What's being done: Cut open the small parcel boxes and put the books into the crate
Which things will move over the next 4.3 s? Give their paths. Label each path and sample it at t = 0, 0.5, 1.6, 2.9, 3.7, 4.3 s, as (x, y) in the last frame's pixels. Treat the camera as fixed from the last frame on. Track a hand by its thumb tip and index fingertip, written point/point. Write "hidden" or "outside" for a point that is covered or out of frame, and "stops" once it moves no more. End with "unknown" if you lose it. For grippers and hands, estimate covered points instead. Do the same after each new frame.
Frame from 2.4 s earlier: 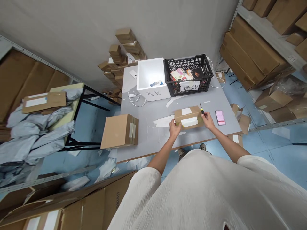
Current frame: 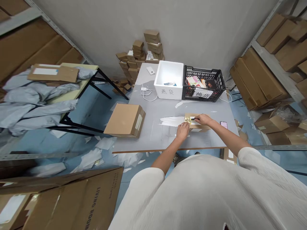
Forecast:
black and yellow utility knife: (195, 119) (195, 120) (199, 120) (221, 120) (215, 123) (213, 122)
left hand: (189, 128)/(190, 124) (188, 127)/(190, 124) (187, 127)/(189, 124) (191, 127)/(191, 123) (199, 129)/(200, 123) (199, 130)/(200, 123)
right hand: (195, 120)/(195, 121) (195, 120)/(196, 122) (201, 120)/(201, 121) (221, 121)/(222, 123) (217, 125)/(216, 125) (215, 122)/(214, 123)

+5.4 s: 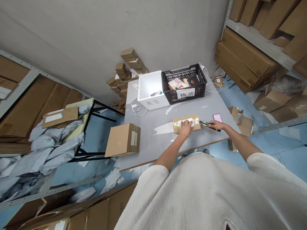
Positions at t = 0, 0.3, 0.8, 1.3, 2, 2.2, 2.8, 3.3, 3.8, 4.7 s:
black and yellow utility knife: (209, 125) (210, 128) (207, 126) (211, 127) (206, 124) (206, 125) (205, 122) (206, 121) (214, 115) (190, 117)
left hand: (192, 130)/(192, 123) (193, 130)/(192, 123) (193, 130)/(192, 124) (192, 129)/(192, 122) (189, 123)/(192, 116) (190, 124)/(192, 114) (190, 123)/(190, 116) (190, 123)/(190, 117) (190, 124)/(190, 116) (184, 134)/(184, 128)
right hand: (206, 127)/(210, 128) (206, 128)/(209, 129) (204, 128)/(206, 129) (209, 129)/(211, 129) (207, 126)/(205, 124) (207, 127)/(205, 124) (206, 125)/(204, 121) (206, 124)/(205, 120) (210, 119)/(210, 115) (192, 119)/(191, 117)

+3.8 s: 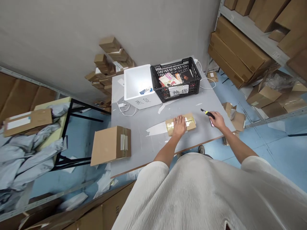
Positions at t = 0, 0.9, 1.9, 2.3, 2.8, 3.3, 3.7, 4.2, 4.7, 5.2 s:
small taped cardboard parcel box: (181, 124) (181, 124) (177, 123) (176, 121) (174, 126) stops
black and yellow utility knife: (209, 114) (184, 117) (187, 125) (191, 120) (188, 122) (191, 125) (195, 120) (190, 120) (196, 124) (198, 124)
left hand: (184, 124)/(184, 115) (178, 134)/(179, 128) (177, 122)/(174, 117) (185, 126)/(179, 116) (176, 135)/(178, 122) (182, 134)/(181, 124) (181, 135)/(181, 126) (181, 135)/(181, 126) (182, 134)/(180, 126) (178, 126)/(177, 119)
right hand: (205, 117)/(204, 113) (186, 119)/(185, 116) (185, 125)/(188, 125) (190, 121)/(192, 121) (187, 121)/(189, 122) (188, 122)/(190, 125) (195, 122)/(195, 121) (192, 120)/(191, 120) (195, 128)/(197, 127) (195, 124)/(197, 124)

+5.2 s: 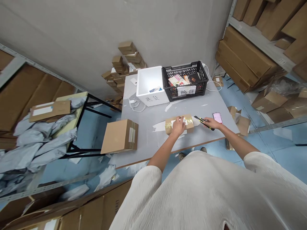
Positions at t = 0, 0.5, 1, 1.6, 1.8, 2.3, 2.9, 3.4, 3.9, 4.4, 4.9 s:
left hand: (184, 123)/(184, 117) (185, 124)/(184, 115) (185, 123)/(184, 116) (186, 124)/(184, 117) (185, 126)/(183, 118) (183, 131)/(180, 123) (178, 130)/(180, 123) (171, 130)/(166, 124) (172, 131)/(169, 126) (169, 129)/(170, 132) (176, 138)/(181, 128)
right hand: (201, 122)/(203, 123) (201, 126)/(198, 122) (200, 127)/(198, 123) (207, 121)/(207, 117) (207, 124)/(207, 120) (205, 126)/(207, 124) (202, 123)/(202, 121) (193, 122)/(192, 118) (189, 117)/(188, 110) (188, 117)/(187, 113) (184, 123)/(186, 112)

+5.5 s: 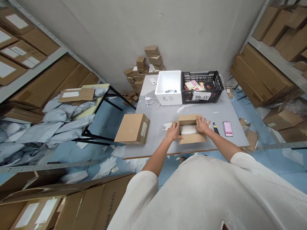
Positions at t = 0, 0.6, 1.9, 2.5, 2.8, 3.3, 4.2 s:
book in white wrapping: (189, 130) (189, 130) (190, 131) (187, 130) (186, 128) (192, 124) (214, 114)
right hand: (195, 127)/(197, 116) (210, 125)/(214, 117) (186, 135)/(182, 135) (188, 133)/(185, 132) (186, 132)/(188, 129) (196, 128)/(192, 122) (217, 117)/(220, 115)

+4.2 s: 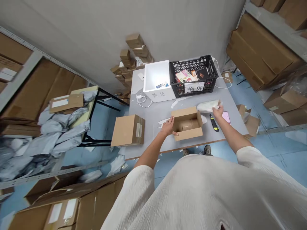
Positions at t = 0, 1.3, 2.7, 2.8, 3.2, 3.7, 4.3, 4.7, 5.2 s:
small taped cardboard parcel box: (187, 124) (185, 123) (160, 106) stops
book in white wrapping: (209, 106) (209, 115) (209, 115) (209, 115) (206, 115) (206, 115) (205, 116) (198, 117) (193, 124)
left hand: (179, 136)/(175, 117) (183, 138)/(183, 134) (165, 121)/(166, 115) (168, 120)/(169, 114) (187, 121)/(189, 116) (203, 124)/(202, 119) (205, 126)/(202, 121) (196, 120)/(197, 120) (190, 128)/(190, 127)
right hand: (213, 108)/(216, 105) (199, 130)/(196, 122) (177, 114)/(176, 108) (182, 114)/(181, 109) (206, 117)/(204, 114) (212, 116)/(213, 111) (209, 115)/(209, 113) (199, 121)/(200, 119) (195, 129)/(195, 126)

